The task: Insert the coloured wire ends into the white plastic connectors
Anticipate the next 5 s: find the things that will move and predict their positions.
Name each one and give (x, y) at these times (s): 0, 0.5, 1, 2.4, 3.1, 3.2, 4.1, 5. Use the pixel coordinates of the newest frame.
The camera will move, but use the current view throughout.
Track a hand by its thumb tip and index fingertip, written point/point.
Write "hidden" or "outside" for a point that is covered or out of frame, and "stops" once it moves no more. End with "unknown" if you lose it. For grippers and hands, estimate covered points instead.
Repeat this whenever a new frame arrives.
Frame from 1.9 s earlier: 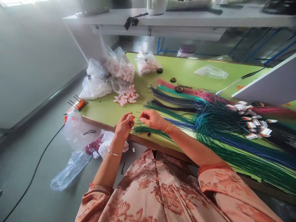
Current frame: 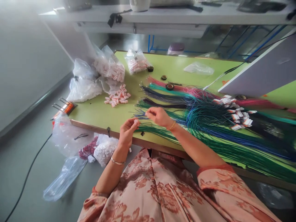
white plastic connector: (137, 122) (136, 123) (141, 118) (146, 120) (142, 120) (142, 120) (142, 116) (147, 117)
green wire: hidden (146, 110) (145, 117) (148, 120) hidden hidden hidden hidden
black wire: hidden hidden hidden hidden (151, 105) (151, 105) (145, 110) (150, 119)
left hand: (138, 122)/(138, 119) (137, 122)/(137, 119) (141, 118)/(141, 115) (148, 119)/(146, 118) (145, 118)/(144, 117) (144, 118)/(143, 117) (143, 115)/(142, 113) (147, 115)/(145, 114)
right hand: (146, 115)/(146, 118) (146, 110)/(146, 110) (147, 120)/(147, 121) (149, 122)/(150, 123) (151, 107)/(151, 108) (152, 106)/(152, 107) (145, 112)/(146, 112) (152, 119)/(152, 121)

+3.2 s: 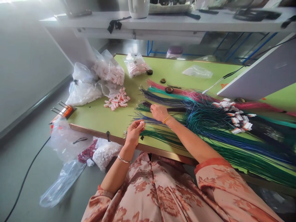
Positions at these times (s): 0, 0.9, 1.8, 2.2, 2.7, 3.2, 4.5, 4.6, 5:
white plastic connector: (142, 124) (142, 120) (147, 121) (147, 120) (145, 117) (147, 118) (149, 114) stops
black wire: (151, 109) (145, 114) (150, 123) (150, 120) hidden hidden hidden hidden hidden
dark blue wire: hidden hidden hidden hidden hidden (158, 103) (153, 116) stops
left hand: (144, 122)/(143, 121) (143, 119)/(142, 117) (147, 119)/(145, 118) (148, 118)/(146, 118) (148, 116)/(146, 115) (148, 116)/(147, 116) (150, 113)/(148, 112) (150, 113)/(148, 112) (153, 113)/(150, 113)
right hand: (151, 110)/(151, 111) (145, 116)/(146, 116) (152, 123)/(152, 125) (151, 123)/(152, 125) (156, 111)/(155, 112) (159, 105)/(158, 106) (154, 117)/(155, 118) stops

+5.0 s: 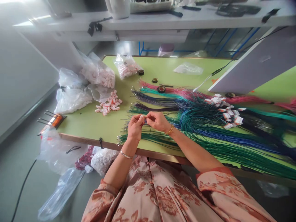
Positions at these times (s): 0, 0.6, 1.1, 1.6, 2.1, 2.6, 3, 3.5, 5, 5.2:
white plastic connector: (142, 118) (142, 117) (141, 119) (141, 119) (140, 117) (142, 114) (143, 114) (143, 114) (146, 112) (146, 114)
dark blue wire: hidden hidden hidden (152, 97) (140, 99) (146, 113) stops
left hand: (144, 117)/(142, 117) (144, 115)/(142, 116) (143, 117)/(141, 117) (142, 117)/(140, 117) (142, 115)/(140, 115) (143, 113)/(140, 112) (144, 113)/(142, 112) (145, 113)/(143, 113) (148, 111)/(145, 111) (148, 111)/(145, 112)
right hand: (146, 121)/(147, 122) (150, 104)/(149, 105) (151, 102)/(151, 103) (153, 98)/(152, 99) (140, 101)/(141, 102) (148, 115)/(148, 116) stops

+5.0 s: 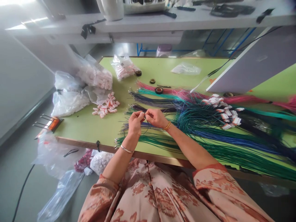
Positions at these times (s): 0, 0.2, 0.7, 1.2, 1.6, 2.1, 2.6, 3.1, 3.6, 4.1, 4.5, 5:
teal wire: hidden hidden hidden hidden hidden hidden hidden hidden hidden (148, 89) (132, 87) (143, 104)
right hand: (146, 117)/(147, 119) (145, 117)/(147, 120) (146, 115)/(148, 118) (146, 115)/(148, 117) (147, 114)/(149, 118) (146, 117)/(148, 119) (147, 116)/(147, 118) (150, 101)/(150, 101) (149, 97)/(148, 98) (147, 91)/(148, 92) (132, 90)/(133, 91) (144, 106)/(145, 107)

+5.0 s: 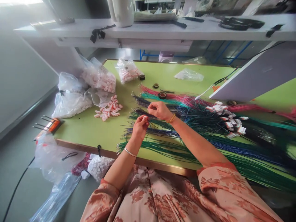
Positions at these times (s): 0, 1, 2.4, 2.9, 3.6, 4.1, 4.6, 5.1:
teal wire: (148, 109) (151, 117) hidden hidden hidden hidden hidden hidden
teal wire: hidden hidden (156, 96) (145, 94) (151, 114) (152, 116) stops
right hand: (149, 111)/(149, 112) (151, 120)/(151, 121) (157, 98)/(156, 97) (146, 96)/(145, 97) (152, 116)/(152, 117) (152, 116)/(153, 119) (151, 117)/(152, 120) (151, 119)/(151, 120)

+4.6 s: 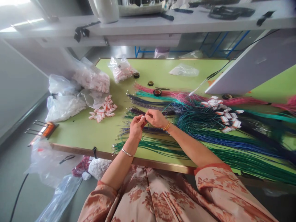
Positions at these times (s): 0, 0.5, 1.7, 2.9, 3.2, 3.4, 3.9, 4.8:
white plastic connector: (143, 118) (143, 119) (144, 112) (142, 112) (144, 112) (144, 112) (145, 114) (151, 109)
pink wire: hidden hidden (151, 87) (142, 102) (148, 110) (148, 111) (148, 112) hidden
left hand: (145, 117)/(142, 117) (146, 117)/(142, 117) (145, 110)/(144, 111) (143, 110)/(141, 110) (145, 111)/(143, 110) (145, 111)/(143, 111) (147, 112)/(145, 112) (141, 108)/(145, 107)
right hand: (146, 116)/(146, 119) (145, 118)/(146, 119) (151, 90)/(151, 89) (144, 105)/(144, 105) (149, 112)/(149, 112) (149, 112)/(150, 112) (149, 114)/(149, 114) (154, 115)/(152, 107)

